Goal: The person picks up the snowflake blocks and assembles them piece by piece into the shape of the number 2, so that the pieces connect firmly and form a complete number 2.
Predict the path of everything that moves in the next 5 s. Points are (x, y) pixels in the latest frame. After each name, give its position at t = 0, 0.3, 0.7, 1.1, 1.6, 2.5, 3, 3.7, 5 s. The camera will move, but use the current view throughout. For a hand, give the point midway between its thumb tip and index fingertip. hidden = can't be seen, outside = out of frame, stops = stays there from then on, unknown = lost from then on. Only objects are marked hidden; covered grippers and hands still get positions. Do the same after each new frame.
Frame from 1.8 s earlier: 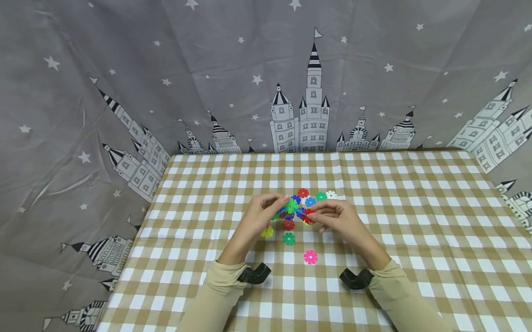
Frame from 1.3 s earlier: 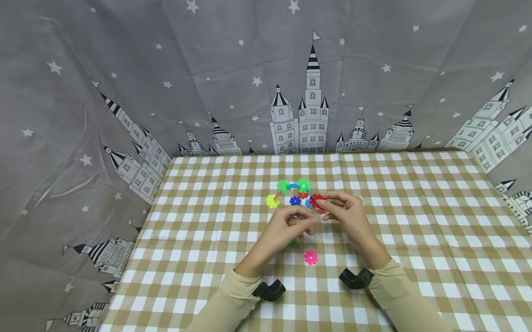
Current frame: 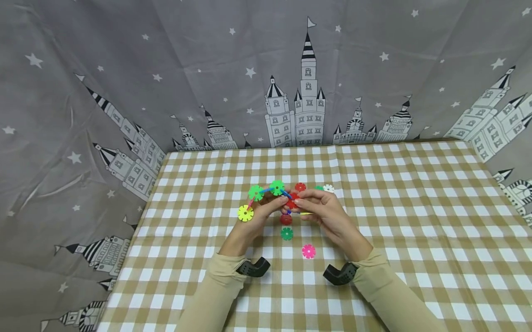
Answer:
multicolored snowflake block chain: (268, 190) (263, 190) (262, 189) (261, 189) (258, 189) (261, 192) stops
yellow snowflake block: (305, 215) (305, 215) (309, 212) (305, 208) (298, 201) (295, 202) (293, 205) (287, 201) (294, 195)
right hand: (287, 198) (291, 200) (293, 213) (298, 216) (288, 205) (285, 206) (283, 209) (282, 208) (287, 201)

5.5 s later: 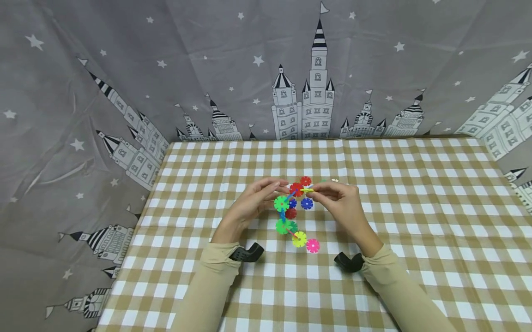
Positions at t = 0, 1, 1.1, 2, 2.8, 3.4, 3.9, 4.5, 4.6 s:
multicolored snowflake block chain: (283, 213) (276, 218) (276, 218) (277, 216) (273, 215) (273, 215) (271, 213) stops
yellow snowflake block: (308, 190) (293, 192) (294, 192) (296, 193) (294, 193) (294, 194) (293, 192) (290, 189) (290, 189)
pink snowflake block: (313, 245) (312, 245) (312, 245) (309, 188) (304, 192) (304, 192) (302, 192) (300, 188) (300, 188)
left hand: (276, 185) (279, 190) (279, 190) (280, 192) (282, 194) (282, 195) (282, 193) (278, 189) (277, 189)
right hand: (300, 192) (300, 241) (301, 243) (302, 187) (296, 188) (297, 190) (295, 189) (295, 200) (295, 201)

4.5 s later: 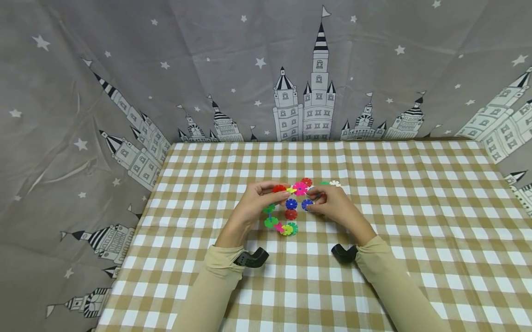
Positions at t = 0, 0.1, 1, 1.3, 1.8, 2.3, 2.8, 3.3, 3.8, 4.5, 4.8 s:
dark blue snowflake block: (308, 205) (307, 205) (311, 212) (311, 209) (311, 202) (314, 197) (313, 195) (316, 191) (314, 195) stops
right hand: (296, 201) (295, 202) (302, 207) (303, 203) (306, 200) (307, 195) (306, 196) (309, 191) (307, 196) stops

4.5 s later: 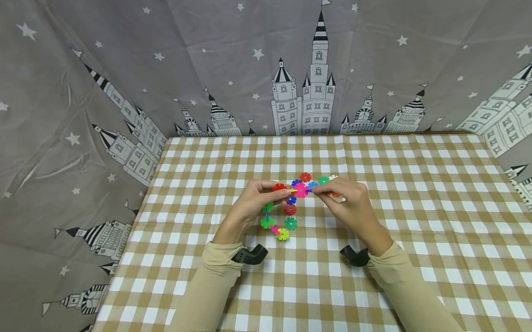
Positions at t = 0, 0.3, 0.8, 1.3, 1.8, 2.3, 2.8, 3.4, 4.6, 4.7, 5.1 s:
multicolored snowflake block chain: (268, 209) (267, 211) (268, 210) (266, 221) (264, 222) (264, 223) (257, 219) stops
yellow snowflake block: (293, 192) (293, 192) (293, 190) (291, 200) (286, 204) (285, 203) (278, 199) (277, 199) (280, 200) stops
pink snowflake block: (301, 190) (302, 191) (302, 189) (300, 197) (296, 201) (296, 200) (288, 196) stops
dark blue snowflake block: (310, 191) (311, 192) (310, 190) (307, 195) (303, 199) (300, 198) (299, 192) (298, 192) (301, 193) stops
green snowflake block: (291, 222) (291, 222) (291, 222) (291, 222) (291, 222) (291, 222) (291, 222) (291, 222) (317, 188) (316, 189) (314, 191)
right hand: (304, 193) (306, 195) (305, 193) (302, 197) (298, 200) (296, 200) (288, 205) (280, 223) (310, 185) (308, 186) (305, 189)

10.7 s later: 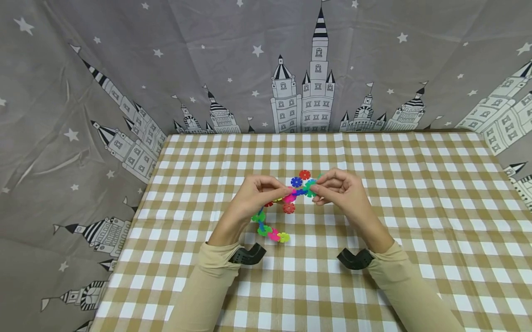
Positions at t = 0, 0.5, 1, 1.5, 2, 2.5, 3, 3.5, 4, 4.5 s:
red snowflake block: (289, 207) (289, 207) (289, 207) (289, 207) (288, 207) (292, 212) (318, 189) (320, 184) (320, 185) (316, 189)
right hand: (304, 186) (307, 182) (303, 185) (284, 202) (278, 209) (280, 213) (300, 190) (311, 185) (309, 185) (305, 189)

